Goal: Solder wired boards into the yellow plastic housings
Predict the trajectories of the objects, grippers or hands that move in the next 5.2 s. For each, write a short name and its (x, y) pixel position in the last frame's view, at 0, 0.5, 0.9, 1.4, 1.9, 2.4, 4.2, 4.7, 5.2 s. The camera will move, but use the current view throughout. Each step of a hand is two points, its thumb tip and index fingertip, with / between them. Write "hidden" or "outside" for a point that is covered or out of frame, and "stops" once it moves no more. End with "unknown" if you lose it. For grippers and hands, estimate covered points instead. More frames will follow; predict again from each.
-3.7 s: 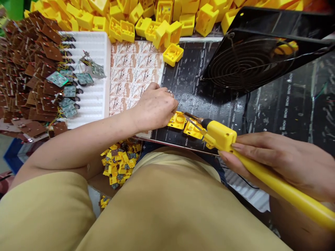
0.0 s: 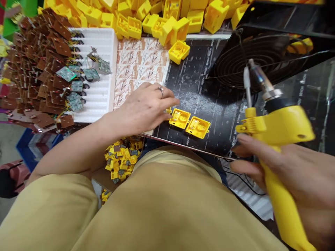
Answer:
yellow soldering gun: (271, 146) (210, 121) (210, 118) (210, 117) (246, 112) (257, 111) (239, 168) (247, 167) (255, 166)
yellow plastic housing: (167, 112) (144, 112) (144, 112) (144, 112) (144, 112) (144, 112) hidden hidden hidden
yellow plastic housing: (198, 128) (189, 126) (188, 123) (187, 123) (190, 122) stops
wired green circuit board: (104, 66) (104, 66) outside outside (199, 102) hidden hidden hidden hidden
wired green circuit board: (91, 75) (91, 75) (69, 7) (127, 63) stops
wired green circuit board: hidden hidden (94, 25) (140, 56) stops
left hand: (171, 118)/(179, 108) (149, 101)/(148, 68) outside outside (206, 90)/(194, 116) (190, 129)/(196, 111) (178, 117)/(177, 118) stops
right hand: (231, 154)/(228, 140) (189, 132)/(191, 123) (187, 129)/(191, 121) (183, 132)/(191, 120) (206, 122)/(209, 119) (207, 125)/(223, 122) (232, 172)/(229, 169) unknown

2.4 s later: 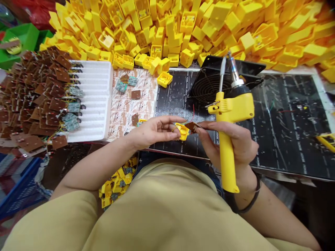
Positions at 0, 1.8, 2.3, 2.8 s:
yellow soldering gun: (226, 119) (226, 165) (231, 163) (236, 161)
left hand: (184, 136)/(186, 122) (171, 129)/(169, 130) stops
right hand: (195, 133)/(207, 129) (221, 170)/(219, 168) unknown

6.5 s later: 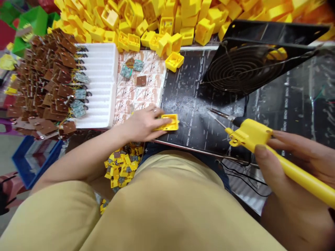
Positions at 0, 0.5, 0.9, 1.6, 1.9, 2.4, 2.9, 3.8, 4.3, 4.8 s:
yellow soldering gun: hidden hidden hidden (186, 86) (190, 105) (206, 116) (199, 117) (207, 116) (226, 126) (202, 112)
yellow plastic housing: (174, 61) (173, 61) (193, 84) (160, 115) (161, 117) (168, 124) stops
yellow plastic housing: hidden hidden (181, 87) (140, 115) (145, 117) (156, 121) hidden hidden (153, 119) (153, 119)
yellow plastic housing: hidden hidden hidden (147, 88) (147, 88) (147, 88) (147, 88) (147, 118) (169, 123) (169, 123)
yellow plastic housing: hidden hidden hidden hidden (183, 118) (197, 126) (185, 125) (191, 123) (208, 128) hidden
left hand: (164, 132)/(169, 123) (171, 69)/(176, 42) (182, 91)/(180, 87) (141, 110)/(142, 107) (152, 125)/(162, 109) (165, 140)/(176, 110) (171, 122)/(171, 96) (151, 130)/(152, 115) (134, 82)/(138, 75) (134, 120)/(139, 128)

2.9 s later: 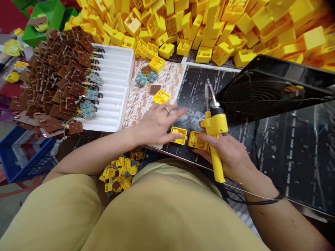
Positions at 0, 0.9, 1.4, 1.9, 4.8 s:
yellow soldering gun: (214, 135) (221, 135) (243, 150) (219, 132) (227, 165)
yellow plastic housing: (161, 97) (160, 128) (191, 139) stops
yellow plastic housing: (198, 140) (204, 139) (223, 147) hidden (236, 148)
left hand: (183, 135)/(185, 108) (159, 139)/(162, 124) (148, 88)/(152, 82) (146, 128)/(149, 136) (170, 127)/(169, 128)
right hand: (198, 147)/(198, 138) (200, 146)/(204, 137) (223, 146)/(224, 147) (200, 141)/(195, 133) (221, 167)/(222, 159)

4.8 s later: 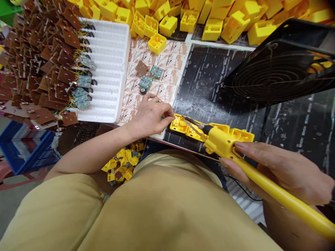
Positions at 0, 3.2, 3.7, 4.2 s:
yellow soldering gun: (233, 155) hidden (253, 170) hidden
left hand: (171, 117)/(171, 118) (189, 121)/(184, 123) stops

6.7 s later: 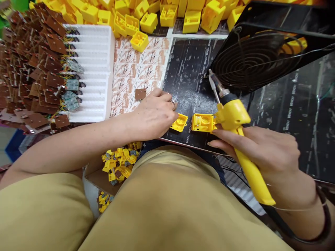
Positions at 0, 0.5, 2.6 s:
yellow soldering gun: (237, 136) (217, 114) (237, 141)
yellow plastic housing: (203, 123) (200, 123) (180, 106)
left hand: (167, 119)/(163, 121) (159, 103)/(164, 105) (168, 106)/(166, 108)
right hand: (214, 142)/(215, 136) (199, 132)/(203, 123) (225, 142)/(234, 124)

